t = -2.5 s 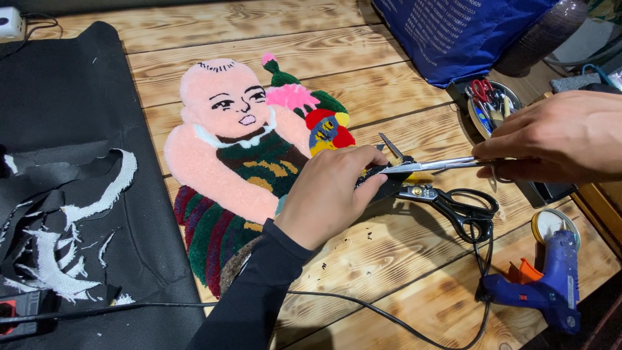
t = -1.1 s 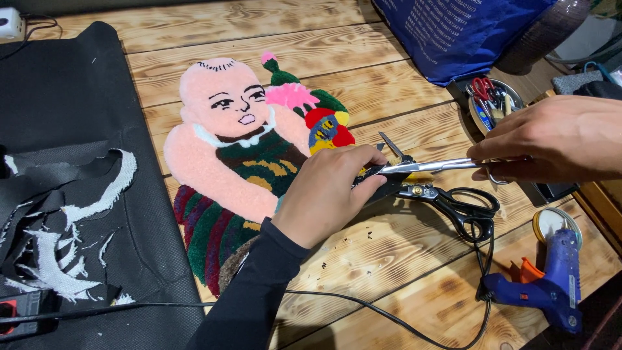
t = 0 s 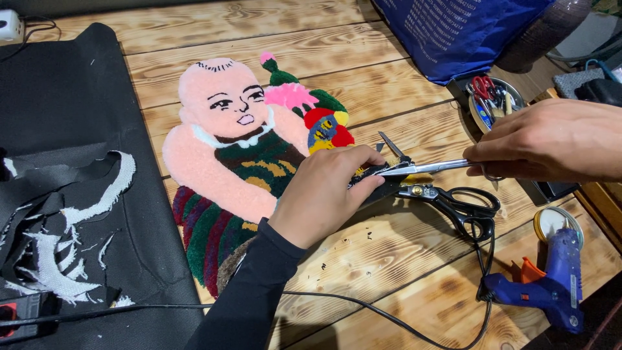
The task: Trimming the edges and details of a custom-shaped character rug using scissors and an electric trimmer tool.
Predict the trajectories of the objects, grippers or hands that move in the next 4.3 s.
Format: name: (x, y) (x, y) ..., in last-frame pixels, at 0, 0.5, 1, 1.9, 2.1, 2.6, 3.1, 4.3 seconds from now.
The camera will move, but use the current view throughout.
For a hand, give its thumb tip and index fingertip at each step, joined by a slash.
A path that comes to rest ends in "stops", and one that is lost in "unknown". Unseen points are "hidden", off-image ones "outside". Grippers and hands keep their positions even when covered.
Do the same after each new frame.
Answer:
slim silver scissors: (437, 166) (437, 166) (435, 163) (433, 162) (433, 162) (433, 161) (432, 161) (396, 172)
left hand: (382, 182)/(377, 165) (382, 183)/(375, 166) (382, 182)/(369, 167) (382, 185)/(371, 169) (384, 186)/(370, 168) (384, 187)/(371, 168) (385, 189)/(371, 169) (383, 188)/(348, 147)
right hand: (492, 182)/(465, 162) (494, 185)/(467, 158) (495, 179)/(463, 150) (496, 172)/(467, 145) (497, 171)/(465, 143) (496, 168)/(464, 140) (496, 169)/(463, 140) (398, 187)/(395, 157)

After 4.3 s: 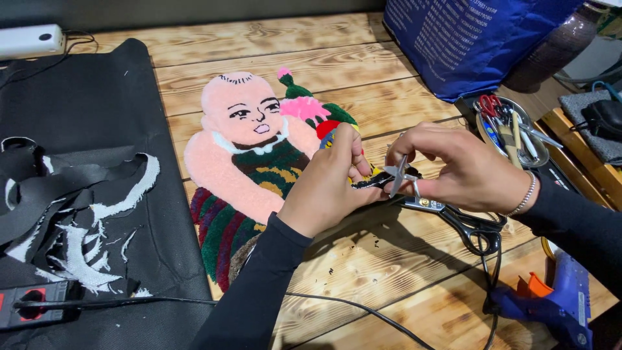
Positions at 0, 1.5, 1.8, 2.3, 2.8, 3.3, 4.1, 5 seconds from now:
slim silver scissors: (399, 177) (450, 120) (448, 137) (474, 150) (480, 172) (448, 179) (437, 171) (454, 183)
left hand: (388, 193)/(354, 153) (386, 178)/(376, 150) (378, 161)/(367, 165) (379, 163)/(371, 164) (373, 166)/(380, 135) (375, 156)/(376, 137) (394, 170)/(388, 140) (398, 190)/(398, 179)
right hand: (401, 192)/(399, 163) (426, 155)/(448, 151) (425, 171)/(447, 169) (438, 182)/(419, 180) (444, 205)/(433, 202) (456, 212)/(445, 198) (469, 199)/(464, 167) (517, 201)/(487, 173)

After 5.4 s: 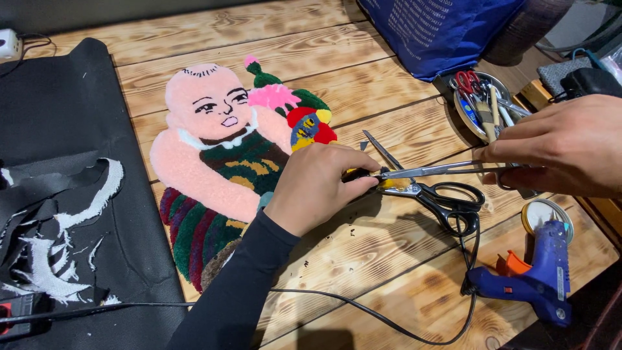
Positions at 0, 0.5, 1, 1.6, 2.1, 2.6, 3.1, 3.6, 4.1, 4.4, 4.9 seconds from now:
tufted rug of a child with a rooster: (250, 181) (249, 179) (252, 179) (250, 176) (252, 176) (253, 176) (254, 174) (255, 173) (255, 173) (254, 175) (269, 178)
slim silver scissors: (442, 170) (438, 170) (434, 176) (423, 176) (422, 178) (425, 178) (425, 179) (430, 179) (441, 182) (459, 156) (411, 168)
left hand: (374, 181)/(374, 169) (374, 179)/(372, 169) (375, 180)/(373, 168) (371, 185)/(372, 167) (372, 188)/(375, 169) (371, 188)/(376, 169) (369, 193)/(377, 171) (369, 191)/(376, 171) (371, 193)/(374, 171) (379, 189)/(374, 171) (388, 222)/(388, 201)
right hand: (503, 188)/(475, 157) (499, 187)/(474, 158) (493, 200)/(472, 166) (466, 199)/(459, 167) (472, 201)/(468, 170) (478, 199)/(470, 170) (474, 200)/(470, 169) (477, 198)/(474, 169) (489, 203)/(488, 173) (493, 198)/(502, 168) (411, 206)/(408, 189)

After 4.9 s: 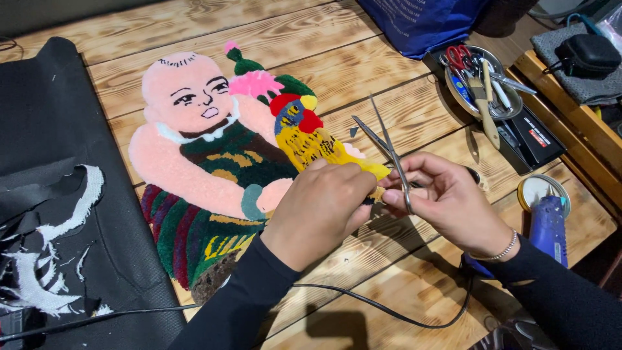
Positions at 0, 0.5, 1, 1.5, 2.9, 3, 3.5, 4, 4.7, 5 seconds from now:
tufted rug of a child with a rooster: (245, 175) (254, 176) (255, 174) (254, 176) (253, 191) (258, 189) (261, 181) (262, 180) (258, 185) (251, 187)
slim silver scissors: (393, 156) (435, 173) (417, 212) (433, 206) (427, 190) (429, 192) (433, 214) (444, 257) (429, 197) (414, 194)
left hand: (369, 215)/(368, 193) (382, 256)/(381, 233) (375, 294)/(372, 228) (359, 278)/(357, 252) (359, 211)/(358, 191) (365, 218)/(365, 200) (365, 239)/(366, 220) (371, 246)/(371, 239) (336, 214)/(328, 197) (340, 216)/(330, 204)
right hand: (394, 195)/(392, 178) (409, 214)/(409, 203) (392, 236)/(402, 218) (399, 228)/(406, 221) (440, 228)/(429, 200) (435, 226)/(431, 199) (456, 244)/(449, 212) (482, 292)/(463, 272) (460, 225)/(444, 192) (458, 208)/(428, 171)

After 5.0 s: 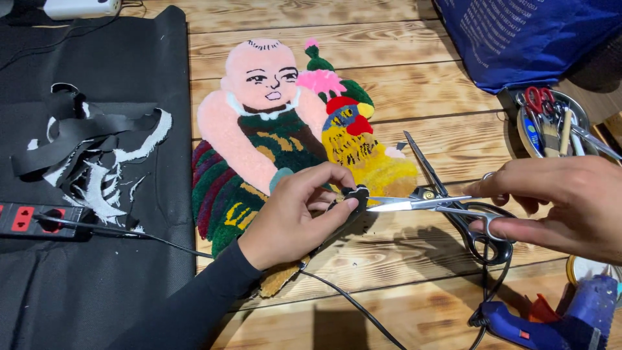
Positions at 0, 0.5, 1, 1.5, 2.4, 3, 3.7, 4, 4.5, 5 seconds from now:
tufted rug of a child with a rooster: (282, 157) (277, 155) (284, 155) (292, 131) (292, 129) (274, 146) (284, 139) (288, 137) (288, 133) (289, 132)
slim silver scissors: (434, 203) (444, 195) (463, 219) (417, 232) (410, 238) stops
thin metal utility knife: (425, 163) (425, 163) (425, 163) (425, 163) (421, 151) (409, 122) (403, 133) (402, 131) (410, 133) (423, 138)
left hand: (355, 205)/(348, 192) (365, 213)/(365, 194) (365, 194)/(361, 177) (296, 74)/(288, 58) (322, 76)/(314, 57) (349, 124)/(345, 107) (366, 175)/(371, 157) (368, 175)/(369, 155) (363, 172)/(371, 156) (365, 173)/(374, 160)
right hand: (486, 237)/(463, 192) (496, 213)/(473, 179) (525, 240)/(504, 222) (438, 253)/(436, 240) (421, 163)/(434, 145) (428, 175)/(415, 158) (410, 191)/(409, 176) (410, 195)/(411, 181) (424, 198)/(425, 183) (449, 208)/(449, 186)

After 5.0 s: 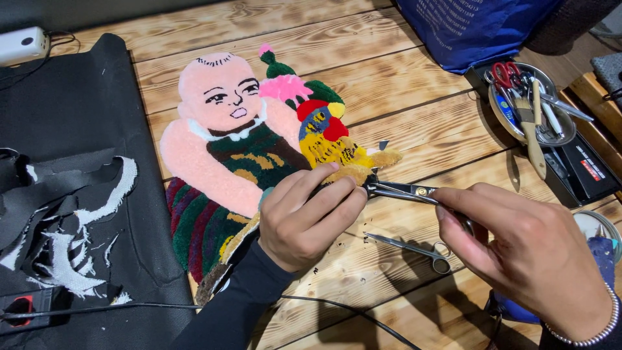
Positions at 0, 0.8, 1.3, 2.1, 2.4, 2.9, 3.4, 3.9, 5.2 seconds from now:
tufted rug of a child with a rooster: (259, 172) (259, 172) (258, 170) (262, 171) (265, 172) (266, 171) (267, 169) (267, 168) (272, 170)
thin metal utility knife: (418, 196) (414, 197) (399, 204) (388, 198) (385, 199) (385, 201) (385, 201) (381, 201) (372, 193)
left hand: (351, 203)/(359, 189) (353, 204)/(359, 190) (353, 201)/(358, 186) (359, 199)/(359, 183) (358, 194)/(356, 179) (357, 196)/(355, 181) (358, 204)/(359, 187) (357, 203)/(355, 188) (347, 196)/(344, 183)
right hand: (444, 222)/(441, 198) (440, 227)/(433, 200) (413, 224)/(413, 210) (393, 219)/(396, 204) (391, 223)/(390, 208) (390, 227)/(388, 212) (392, 226)/(388, 209) (387, 227)/(384, 209) (369, 223)/(366, 211)

